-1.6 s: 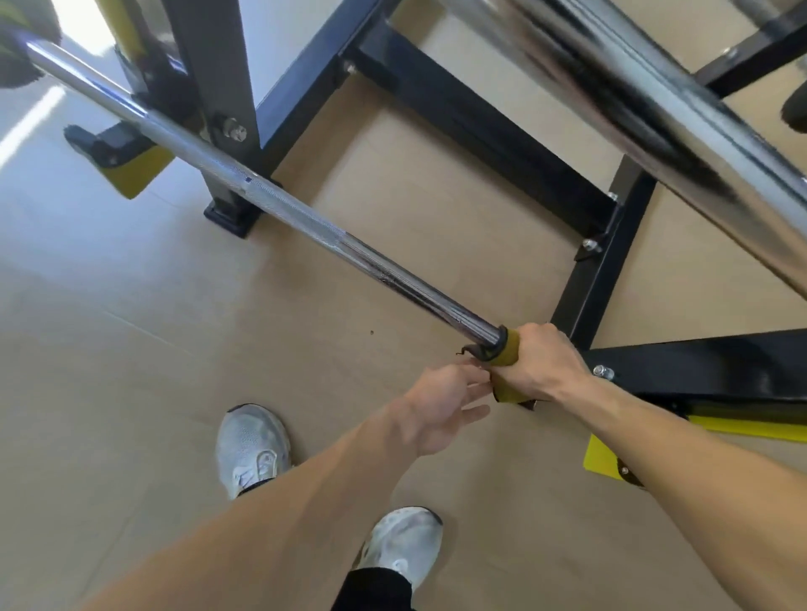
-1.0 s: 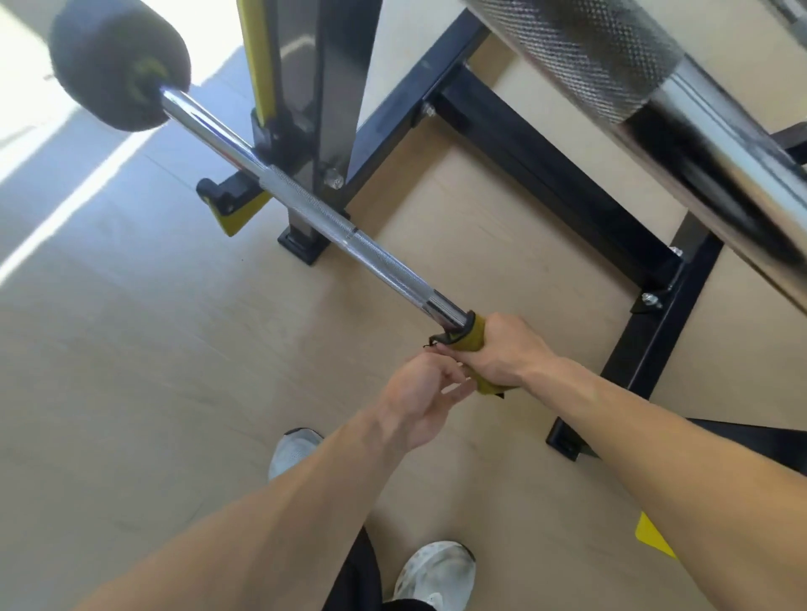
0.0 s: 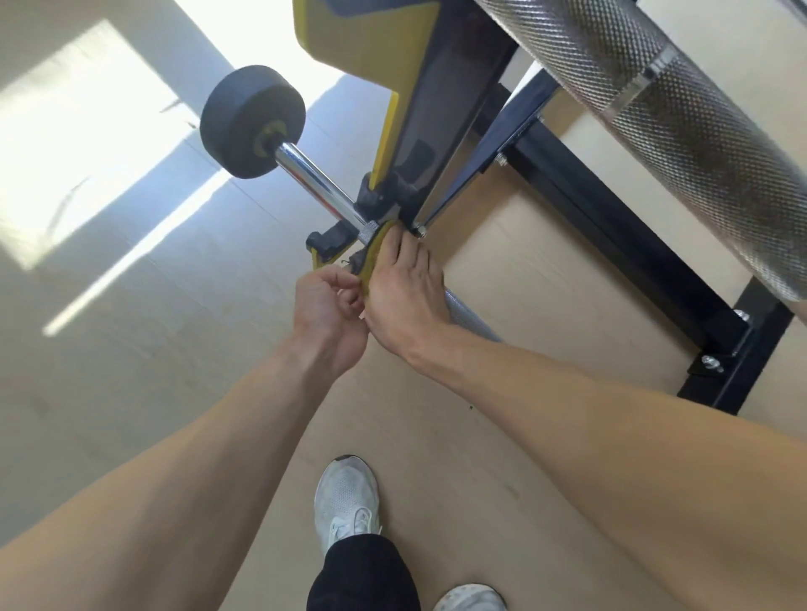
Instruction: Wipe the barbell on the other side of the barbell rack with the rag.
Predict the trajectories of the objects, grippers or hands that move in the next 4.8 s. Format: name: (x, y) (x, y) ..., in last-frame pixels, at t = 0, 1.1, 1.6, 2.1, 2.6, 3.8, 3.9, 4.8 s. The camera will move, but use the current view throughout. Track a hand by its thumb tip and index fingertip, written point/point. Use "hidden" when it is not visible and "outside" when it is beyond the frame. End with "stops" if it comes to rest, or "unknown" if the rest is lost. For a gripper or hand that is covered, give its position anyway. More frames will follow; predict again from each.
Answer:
yellow rag with black trim: (373, 256) (470, 344) (498, 332) (433, 311) (439, 312) (444, 325) (404, 287) (386, 268)
left hand: (363, 289)/(359, 271) (349, 225)/(326, 192) (347, 215)/(332, 173) (340, 217)/(334, 175) (339, 217)/(336, 179) (336, 213)/(346, 188) (335, 212)/(345, 186) (329, 211)/(344, 195)
right hand: (368, 286)/(400, 222) (440, 366)/(463, 293) (497, 316)/(482, 325) (409, 301)/(440, 306) (414, 317)/(453, 305) (414, 302)/(449, 310) (382, 269)/(408, 273) (375, 235)/(393, 271)

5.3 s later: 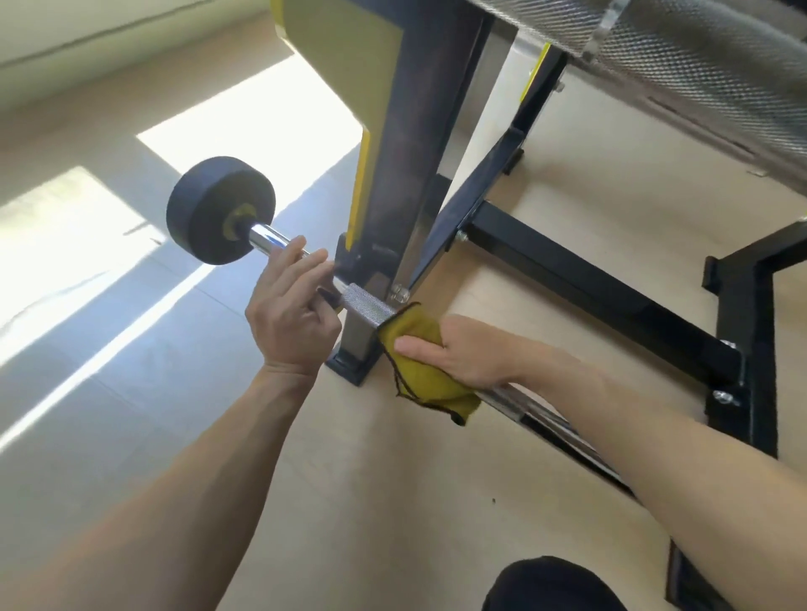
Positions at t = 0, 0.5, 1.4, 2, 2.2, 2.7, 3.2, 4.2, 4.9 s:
yellow rag with black trim: (424, 363) (462, 383) (400, 341) (380, 323) (393, 331) (724, 493) outside (755, 591) outside
left hand: (306, 283)/(323, 264) (311, 285)/(324, 265) (319, 292)/(328, 267) (325, 289)/(332, 269) (323, 289)/(326, 266) (585, 417)/(604, 395) (712, 494)/(683, 507) (712, 490)/(699, 517) (694, 483)/(681, 501)
right hand: (396, 339)/(426, 366) (485, 402)/(472, 339) (399, 343)/(410, 321) (374, 334)/(391, 301) (388, 338)/(400, 315) (725, 485)/(706, 467) outside/(804, 590) (729, 567)/(757, 577) (770, 590)/(792, 571)

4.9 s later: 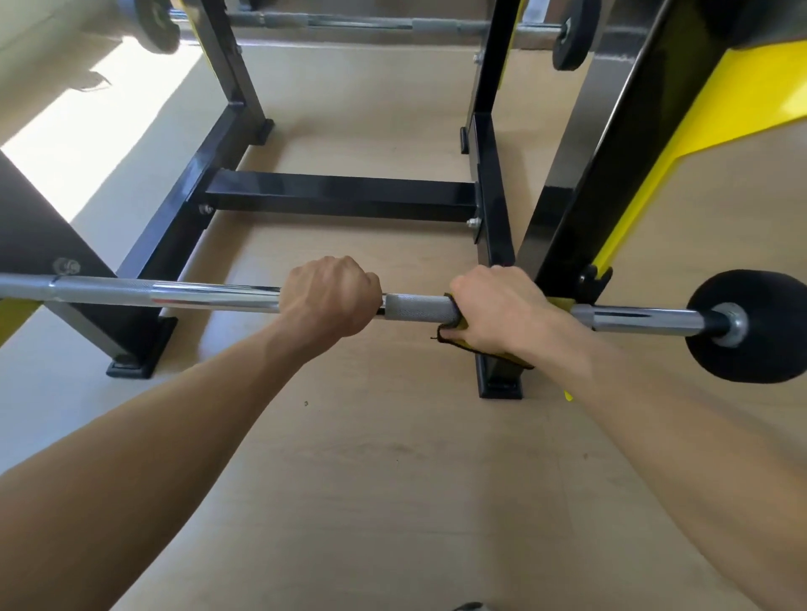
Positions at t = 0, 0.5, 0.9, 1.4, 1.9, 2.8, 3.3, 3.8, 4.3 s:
yellow rag with black trim: (469, 335) (520, 330) (441, 249) (419, 318) (387, 306) (469, 312) (422, 307) (521, 315) (486, 314)
right hand: (437, 322)/(451, 300) (491, 305)/(509, 306) (421, 234)/(428, 241) (418, 318)/(409, 297) (371, 308)/(381, 311) (466, 346)/(466, 285) (396, 323)/(425, 296) (530, 341)/(512, 305) (480, 329)/(483, 295)

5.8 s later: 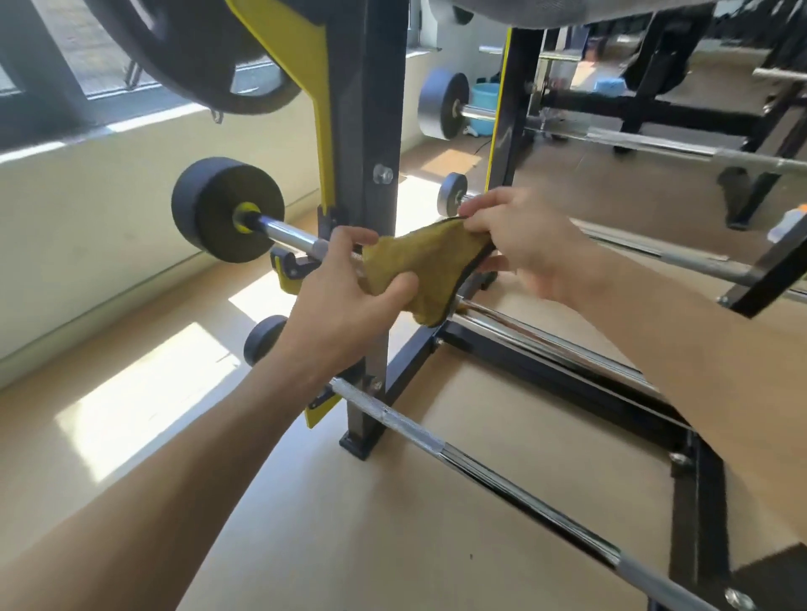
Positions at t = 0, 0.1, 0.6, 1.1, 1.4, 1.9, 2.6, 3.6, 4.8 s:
yellow rag with black trim: (426, 265) (447, 264) (428, 313) (354, 281) (342, 275) (417, 318) (451, 325) (414, 312) (361, 286)
left hand: (413, 266)/(382, 238) (411, 260)/(388, 239) (394, 290)/(392, 275) (294, 245)/(294, 245) (287, 244)/(291, 239) (299, 237)/(295, 231) (298, 224)/(283, 206) (300, 224)/(293, 215) (298, 225)/(293, 219)
right hand: (462, 223)/(454, 218) (453, 210)/(439, 208) (405, 309)/(429, 301) (351, 278)/(374, 273) (353, 282)/(351, 248) (382, 304)/(403, 289) (428, 313)/(449, 302) (380, 306)/(393, 291) (342, 277)/(360, 261)

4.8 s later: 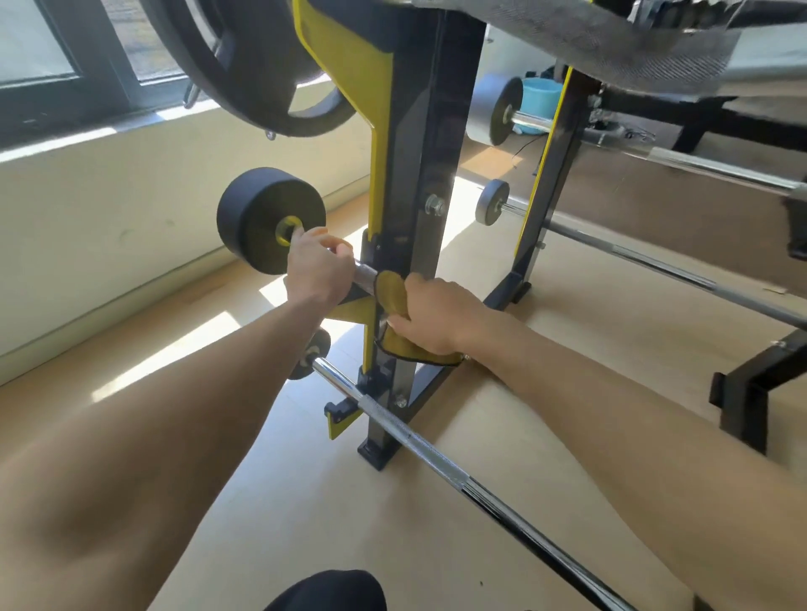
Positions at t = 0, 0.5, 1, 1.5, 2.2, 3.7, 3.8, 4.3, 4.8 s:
yellow rag with black trim: (401, 317) (412, 326) (388, 296) (576, 419) outside outside (802, 541) outside outside
left hand: (342, 246)/(336, 237) (344, 244)/(340, 230) (338, 243)/(324, 227) (369, 261)/(354, 246) (750, 441)/(721, 450) (767, 451)/(716, 453) (765, 450)/(718, 451) (770, 453)/(721, 454) (767, 453)/(706, 444)
right hand: (384, 309)/(402, 290) (399, 321)/(408, 303) (403, 309)/(408, 282) (565, 412)/(581, 394) outside outside (788, 559)/outside outside outside

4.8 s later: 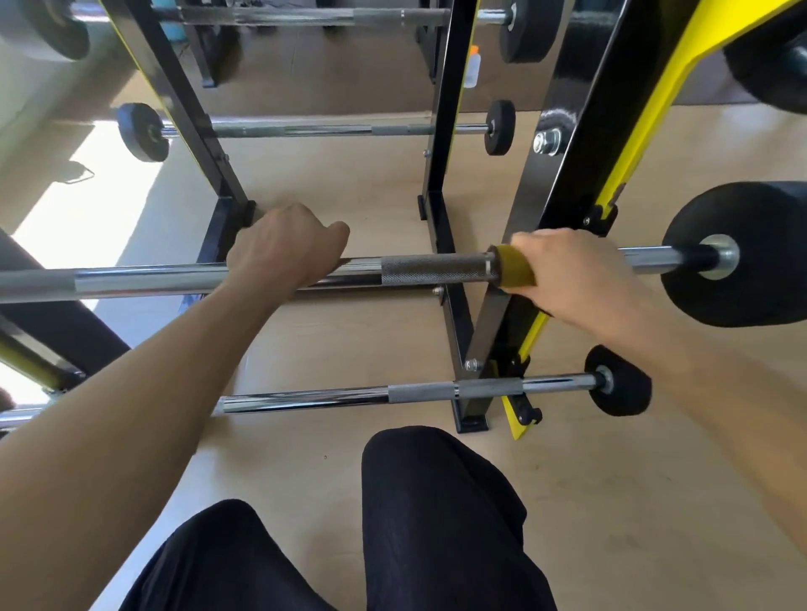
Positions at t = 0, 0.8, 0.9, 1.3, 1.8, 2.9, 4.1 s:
yellow rag with black trim: (512, 267) (517, 268) (512, 267) (486, 266) (411, 272) hidden outside
right hand: (494, 286)/(507, 264) (507, 283)/(520, 260) (494, 277)/(513, 262) (433, 272)/(442, 256) (382, 284)/(370, 256) unknown

